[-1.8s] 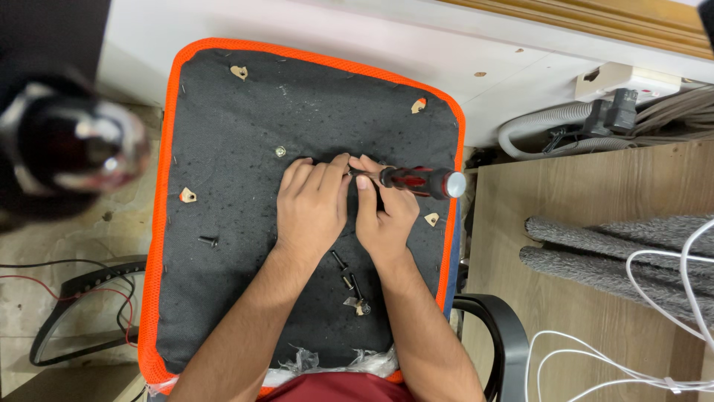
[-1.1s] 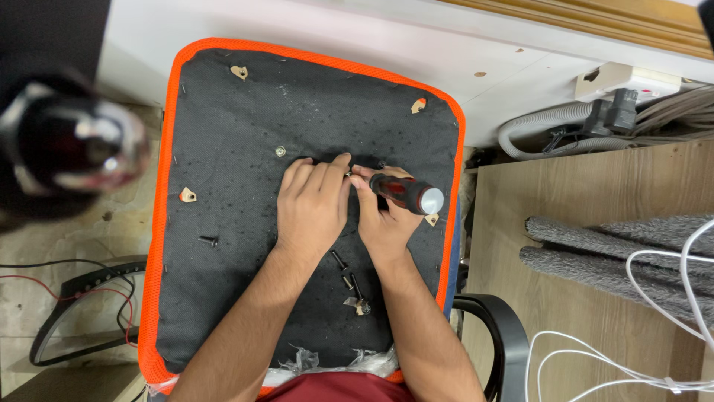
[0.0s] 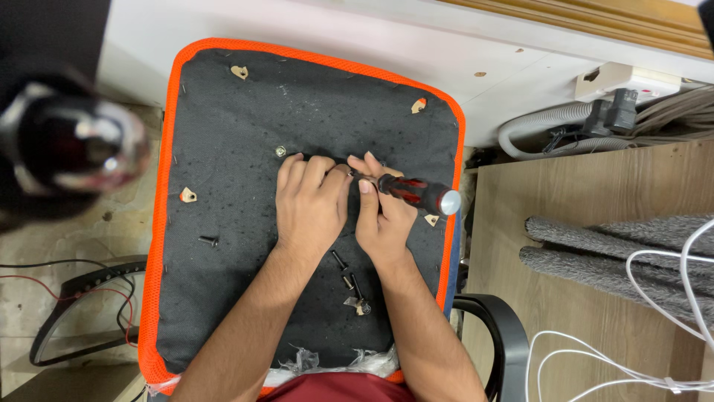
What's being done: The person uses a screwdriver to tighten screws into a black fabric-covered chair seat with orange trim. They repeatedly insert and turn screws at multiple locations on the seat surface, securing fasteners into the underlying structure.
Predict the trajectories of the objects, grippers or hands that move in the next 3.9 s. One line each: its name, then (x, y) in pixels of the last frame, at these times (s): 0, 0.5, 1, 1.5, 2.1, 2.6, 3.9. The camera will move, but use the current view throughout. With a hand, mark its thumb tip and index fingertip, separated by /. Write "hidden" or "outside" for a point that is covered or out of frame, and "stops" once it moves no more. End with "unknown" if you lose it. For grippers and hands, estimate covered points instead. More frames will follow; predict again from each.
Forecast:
red and black screwdriver: (406, 189) (415, 183) (412, 188) (418, 188) (444, 181) (352, 139) (333, 142)
small silver screw: (351, 173) (350, 173) hidden hidden (351, 173) (331, 157) (330, 159)
left hand: (348, 176)/(345, 170) (349, 176)/(343, 169) (346, 174)/(345, 168) (347, 174)/(347, 167) (348, 172)/(347, 168) (330, 160)/(325, 157) (327, 161)/(325, 156)
right hand: (366, 178)/(364, 159) (361, 172)/(365, 169) (367, 174)/(366, 170) (373, 175)/(368, 166) (389, 178)/(387, 169) (350, 183)/(349, 181) (347, 182)/(351, 194)

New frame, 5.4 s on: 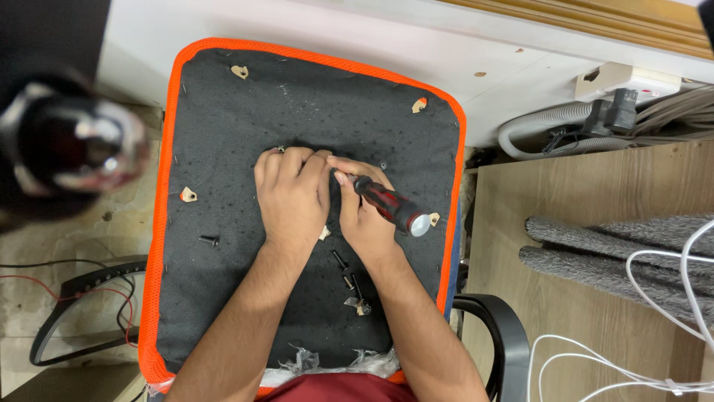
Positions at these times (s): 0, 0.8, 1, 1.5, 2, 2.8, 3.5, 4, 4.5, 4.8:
red and black screwdriver: (378, 197) (377, 177) (374, 167) (371, 161) (371, 152) (366, 177) (375, 183) (375, 184) (371, 188) (376, 202)
right hand: (339, 172)/(332, 162) (338, 164)/(337, 157) (334, 157)/(339, 154) (338, 155)/(334, 151) (338, 154)/(337, 141) (340, 164)/(333, 155) (340, 168)/(335, 153) (329, 164)/(336, 159) (333, 165)/(337, 157) (334, 167)/(331, 151)

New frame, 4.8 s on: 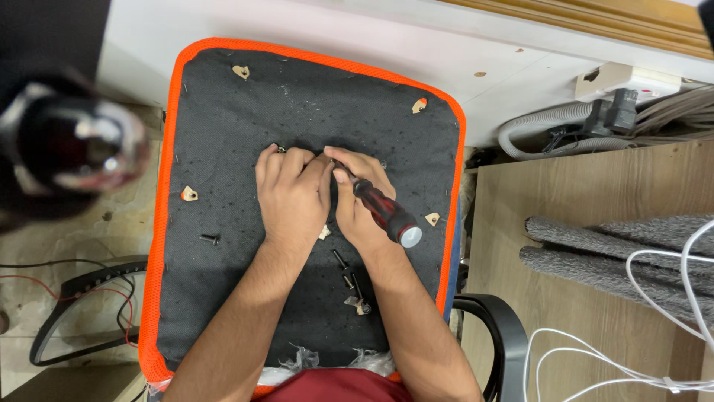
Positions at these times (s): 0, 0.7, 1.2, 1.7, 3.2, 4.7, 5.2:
red and black screwdriver: (376, 202) (335, 129) (366, 140) (367, 140) (376, 204) (369, 184) (367, 183)
right hand: (335, 167)/(331, 151) (348, 171)/(350, 171) (364, 182)/(360, 184) (361, 179)/(358, 183) (344, 180)/(339, 168) (333, 166)/(338, 162) (335, 166)/(332, 158)

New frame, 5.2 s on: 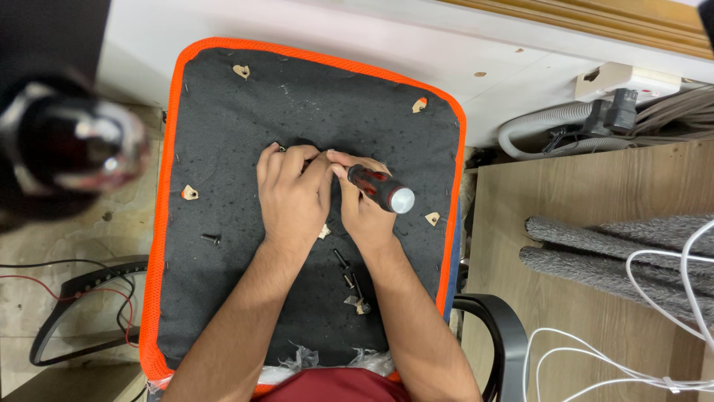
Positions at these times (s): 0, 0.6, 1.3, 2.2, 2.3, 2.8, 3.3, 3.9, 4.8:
red and black screwdriver: (368, 182) (375, 181) (366, 183) (377, 178) (382, 175) (380, 159) (385, 168) (385, 163) (395, 162)
right hand: (336, 165)/(333, 157) (337, 162)/(332, 151) (329, 162)/(338, 160) (335, 165)/(355, 126) (354, 176)/(418, 130) (379, 164)/(411, 140) (391, 180)/(402, 151) (374, 163)/(391, 138) (400, 164)/(428, 138)

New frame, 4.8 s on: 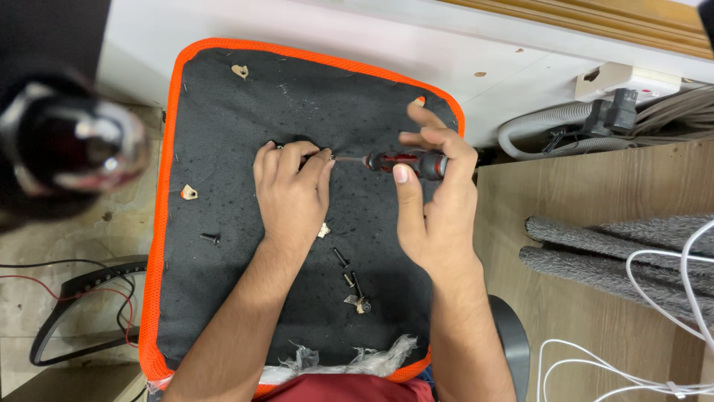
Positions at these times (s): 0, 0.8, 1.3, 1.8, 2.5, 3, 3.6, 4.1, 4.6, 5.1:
red and black screwdriver: (395, 163) (383, 169) (377, 166) (371, 181) (391, 184) (423, 176) (394, 175) (365, 173) (381, 158) (382, 160)
black chair seat with orange trim: (307, 213) (306, 214) (302, 213) (305, 212) (313, 209) (323, 206) (301, 216) stops
left hand: (331, 162)/(327, 153) (328, 163)/(325, 153) (329, 163)/(329, 150) (331, 164)/(330, 151) (341, 162)/(340, 150) (353, 161)/(353, 148) (325, 165)/(326, 154) (329, 161)/(330, 154) (337, 163)/(329, 151) (336, 163)/(328, 147)
right hand: (400, 165)/(428, 139) (371, 170)/(408, 163) (355, 168)/(380, 153) (340, 176)/(365, 162) (358, 171)/(368, 140) (384, 165)/(387, 141) (361, 171)/(374, 132) (337, 168)/(333, 164) (385, 172)/(463, 125) (373, 166)/(403, 141)

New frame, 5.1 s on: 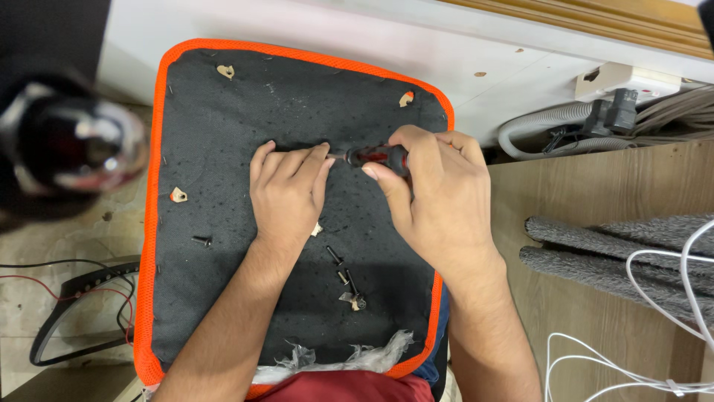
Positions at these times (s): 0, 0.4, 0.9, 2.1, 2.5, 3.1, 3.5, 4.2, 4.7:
red and black screwdriver: (374, 157) (377, 161) (378, 159) (381, 157) (383, 157) (388, 156) (401, 155) (375, 155) (375, 157)
left hand: (331, 161)/(323, 145) (330, 163)/(324, 147) (325, 161)/(325, 147) (329, 167)/(324, 148) (326, 166)/(323, 147) (324, 167)/(307, 130) (318, 166)/(299, 128) (320, 166)/(303, 128) (320, 166)/(305, 130)
right hand: (366, 164)/(395, 138) (383, 179)/(393, 145) (370, 180)/(405, 151) (382, 159)/(414, 148) (391, 170)/(408, 145) (391, 161)/(423, 143) (423, 167)/(443, 124) (375, 159)/(419, 149) (373, 152)/(411, 150)

